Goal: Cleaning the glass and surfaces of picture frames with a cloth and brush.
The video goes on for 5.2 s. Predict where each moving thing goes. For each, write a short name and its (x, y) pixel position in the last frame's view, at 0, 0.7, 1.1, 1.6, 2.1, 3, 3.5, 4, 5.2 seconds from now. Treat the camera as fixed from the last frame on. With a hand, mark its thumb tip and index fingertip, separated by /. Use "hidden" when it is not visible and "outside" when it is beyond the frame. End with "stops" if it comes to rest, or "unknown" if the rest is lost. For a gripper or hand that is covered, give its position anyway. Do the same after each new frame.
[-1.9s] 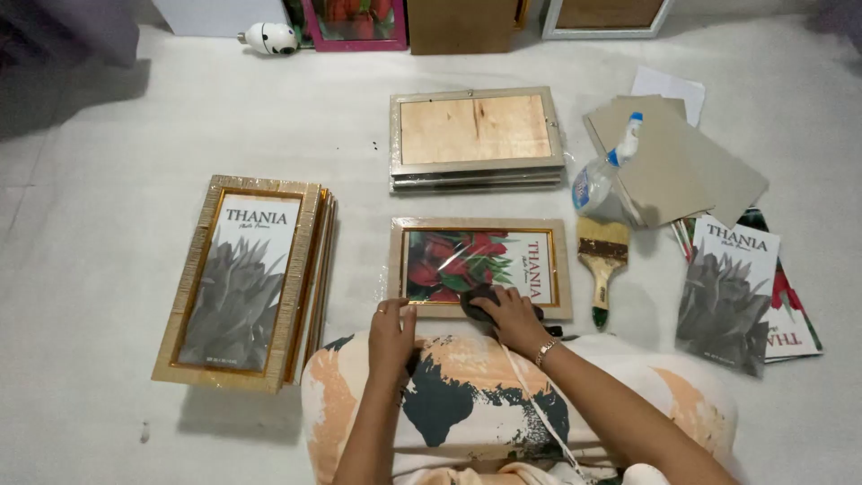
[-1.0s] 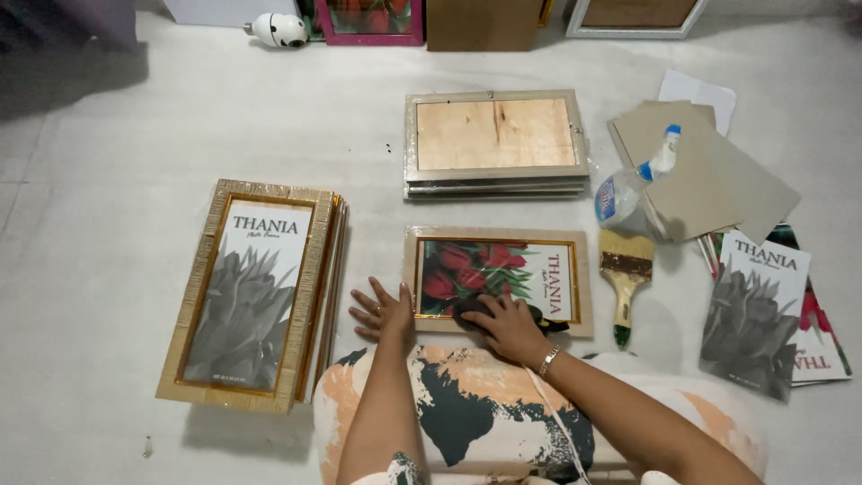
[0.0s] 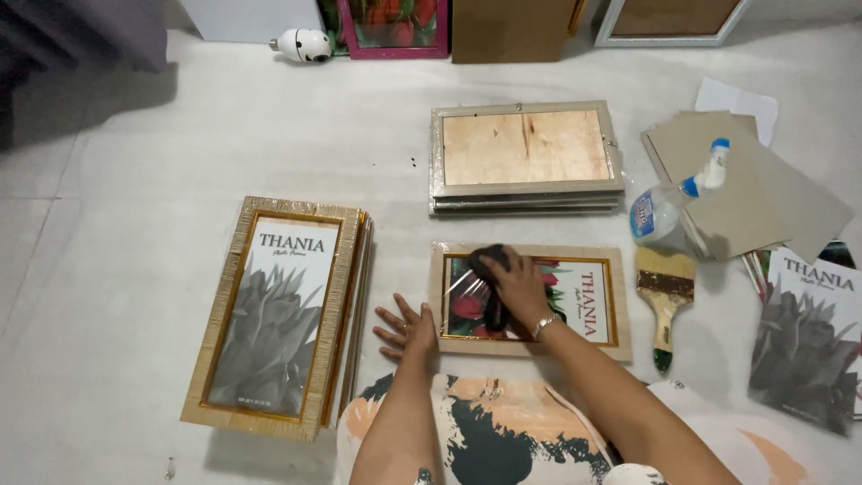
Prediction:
black cleaning cloth: (490, 268) (462, 291) (453, 295) (447, 272) (526, 257) (473, 290) (579, 284) (448, 315) (448, 314)
right hand: (498, 282)/(483, 256) (472, 306)/(454, 282) (459, 314)/(445, 285) (451, 285)/(438, 262) (528, 273)/(524, 242) (481, 307)/(466, 276) (571, 297)/(582, 271) (458, 338)/(441, 308) (455, 338)/(440, 308)

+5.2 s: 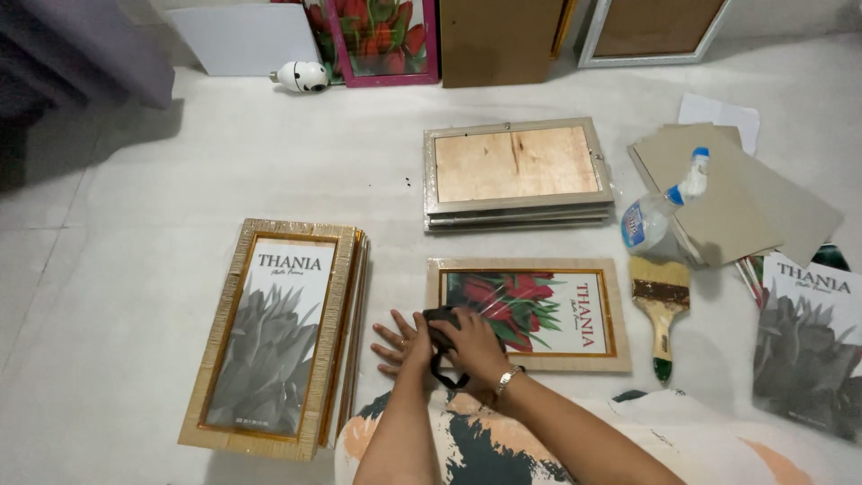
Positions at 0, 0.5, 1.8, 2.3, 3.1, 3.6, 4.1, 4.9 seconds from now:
black cleaning cloth: (443, 327) (592, 306) (593, 322) (457, 339) (595, 327) (481, 329) (511, 284) (493, 280)
right hand: (451, 351)/(435, 322) (593, 321)/(595, 298) (604, 342)/(592, 315) (467, 362)/(451, 337) (608, 338)/(595, 317) (480, 345)/(473, 318) (517, 302)/(508, 274) (483, 290)/(492, 266)

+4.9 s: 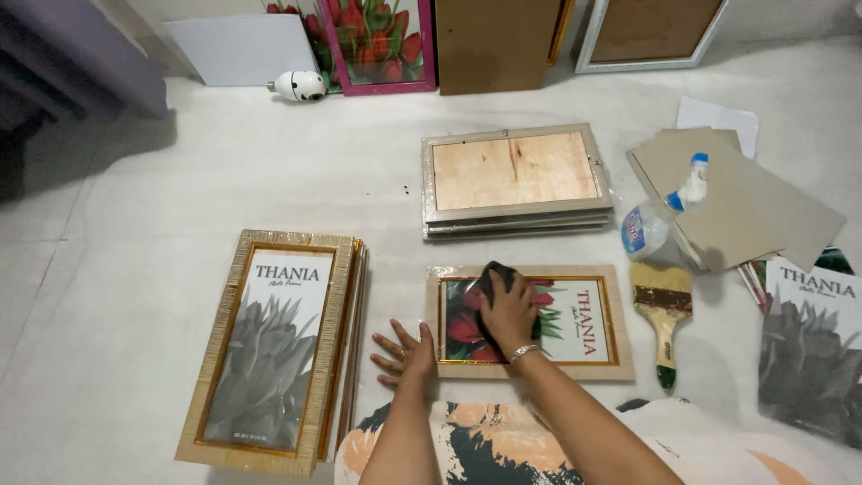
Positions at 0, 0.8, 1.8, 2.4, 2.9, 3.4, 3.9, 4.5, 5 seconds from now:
black cleaning cloth: (493, 286) (572, 299) (446, 336) (571, 328) (446, 353) (588, 355) (514, 335) (529, 301) (523, 297)
right hand: (483, 296)/(492, 272) (575, 319)/(568, 287) (457, 359)/(442, 332) (568, 342)/(571, 320) (456, 376)/(437, 350) (607, 368)/(589, 349) (515, 354)/(509, 324) (531, 323)/(528, 291) (519, 314)/(524, 286)

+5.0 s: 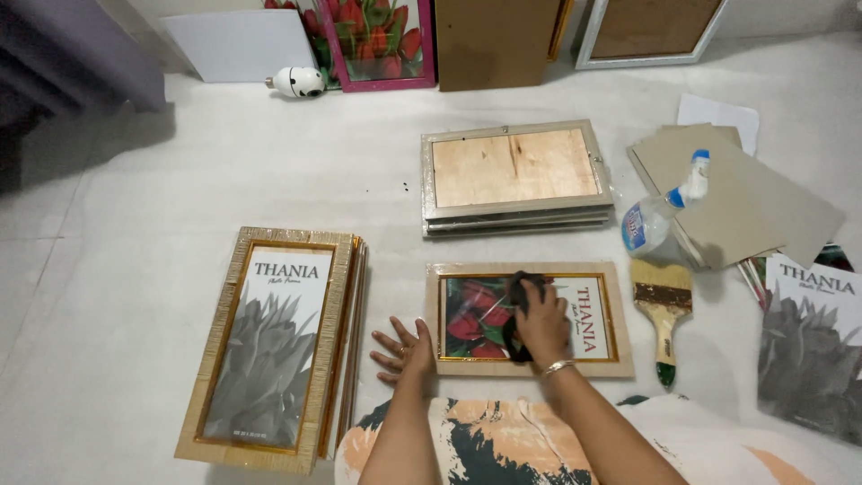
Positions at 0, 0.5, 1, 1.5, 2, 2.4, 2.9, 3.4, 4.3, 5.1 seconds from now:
black cleaning cloth: (524, 294) (471, 301) (577, 287) (448, 297) (557, 285) (571, 287) (450, 308) (590, 304) (502, 337) (443, 348)
right hand: (519, 310)/(524, 282) (480, 319)/(468, 286) (570, 301)/(583, 274) (447, 317)/(442, 285) (552, 303)/(557, 272) (560, 302)/(578, 275) (453, 331)/(441, 297) (587, 323)/(595, 295) (516, 356)/(502, 327) (446, 372)/(438, 336)

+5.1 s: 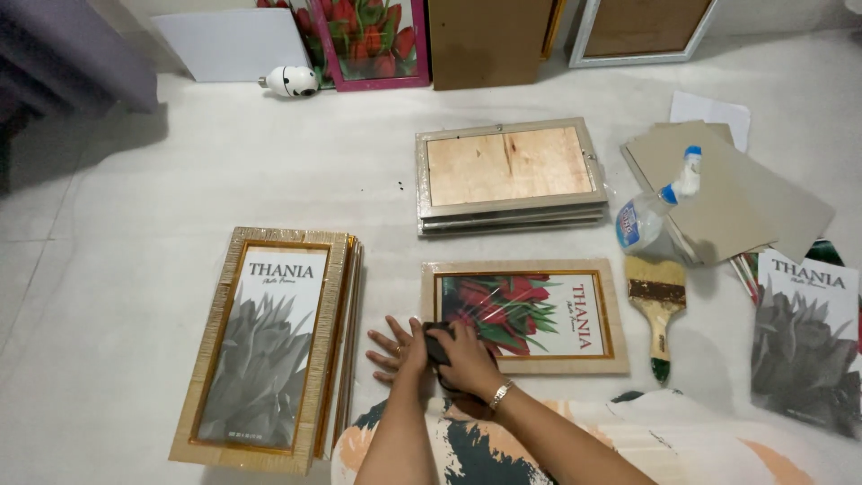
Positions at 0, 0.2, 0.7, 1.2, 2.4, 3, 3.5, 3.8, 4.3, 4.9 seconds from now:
black cleaning cloth: (439, 344) (448, 348) (588, 320) (569, 297) (499, 317) (474, 353) (476, 276) (448, 355) (440, 285) (443, 346)
right hand: (442, 367)/(434, 331) (462, 372)/(445, 339) (605, 337)/(588, 308) (568, 315)/(566, 289) (511, 334)/(491, 314) (475, 376)/(457, 348) (476, 290)/(468, 263) (458, 375)/(436, 355) (449, 294)/(434, 276) (448, 367)/(428, 339)

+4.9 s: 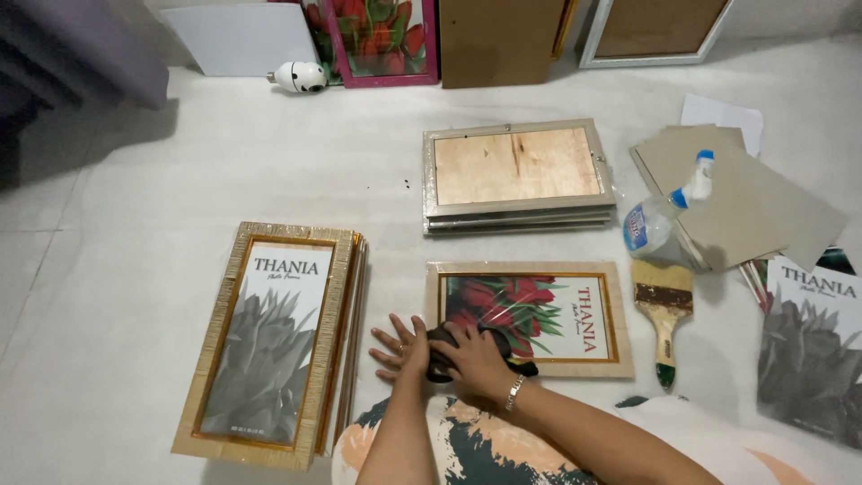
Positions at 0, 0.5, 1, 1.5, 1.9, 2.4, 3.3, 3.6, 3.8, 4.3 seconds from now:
black cleaning cloth: (447, 348) (573, 305) (491, 295) (485, 296) (600, 285) (509, 282) (600, 286) (574, 292) (501, 300) (484, 332)
right hand: (452, 369)/(432, 340) (578, 324)/(572, 298) (471, 302)/(484, 282) (480, 306)/(473, 285) (593, 290)/(600, 275) (497, 298)/(504, 270) (593, 304)/(598, 275) (565, 305)/(572, 280) (487, 313)/(487, 288) (491, 352)/(473, 329)

